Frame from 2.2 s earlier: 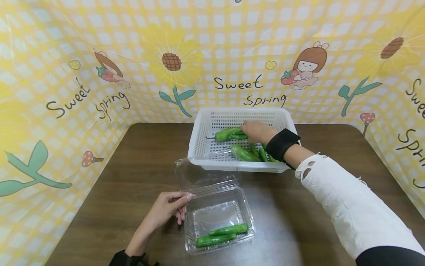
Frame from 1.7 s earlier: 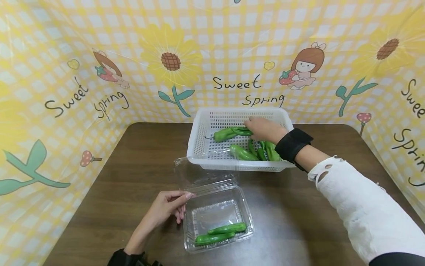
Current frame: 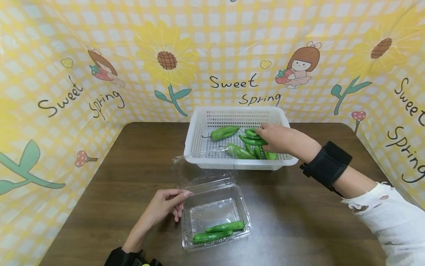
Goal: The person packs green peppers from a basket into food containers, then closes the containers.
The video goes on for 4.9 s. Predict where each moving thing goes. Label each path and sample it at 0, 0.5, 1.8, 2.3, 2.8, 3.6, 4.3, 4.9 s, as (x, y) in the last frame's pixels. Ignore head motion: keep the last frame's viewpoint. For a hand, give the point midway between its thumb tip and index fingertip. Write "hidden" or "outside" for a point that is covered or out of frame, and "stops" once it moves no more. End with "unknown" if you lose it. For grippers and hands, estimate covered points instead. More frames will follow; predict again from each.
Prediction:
pair of slim curved green peppers: (254, 140) (261, 142) (253, 163) (237, 178) (218, 199) (208, 212) stops
right hand: (252, 140) (259, 144) (253, 166) (239, 181) (224, 201) (212, 211) stops

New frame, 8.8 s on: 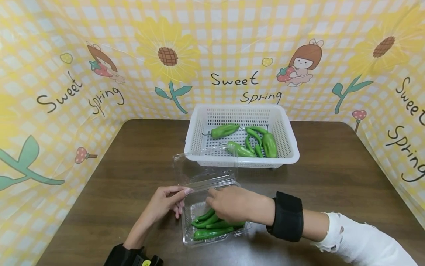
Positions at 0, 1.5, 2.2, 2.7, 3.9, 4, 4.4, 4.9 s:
right hand: (208, 206) (239, 154) (236, 129) (237, 121) (247, 131) stops

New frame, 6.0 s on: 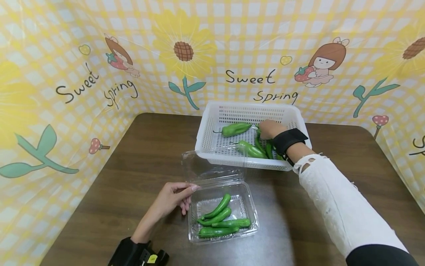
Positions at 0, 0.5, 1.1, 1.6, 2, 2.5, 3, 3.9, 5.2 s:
pair of green peppers: (260, 130) (259, 128) (258, 128) (260, 128) (263, 130) (267, 132) (272, 134) (276, 140) (280, 159)
right hand: (255, 135) (254, 133) (253, 134) (254, 135) (259, 136) (263, 138) (265, 138) (269, 143) (272, 161)

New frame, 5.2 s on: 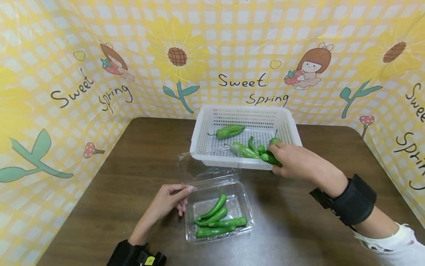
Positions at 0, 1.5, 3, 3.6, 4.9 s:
pair of green peppers: (270, 157) (236, 183) (206, 206) stops
right hand: (264, 161) (234, 186) (206, 205) (205, 205) (203, 203)

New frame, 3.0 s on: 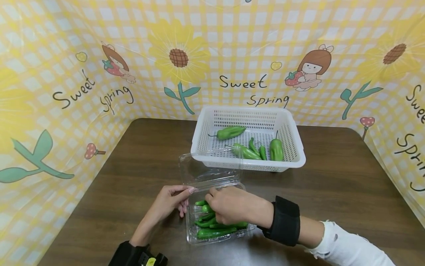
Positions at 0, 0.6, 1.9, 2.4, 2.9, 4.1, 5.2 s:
right hand: (207, 206) (206, 206) (204, 204) (204, 205) (204, 204) (213, 195) (248, 139)

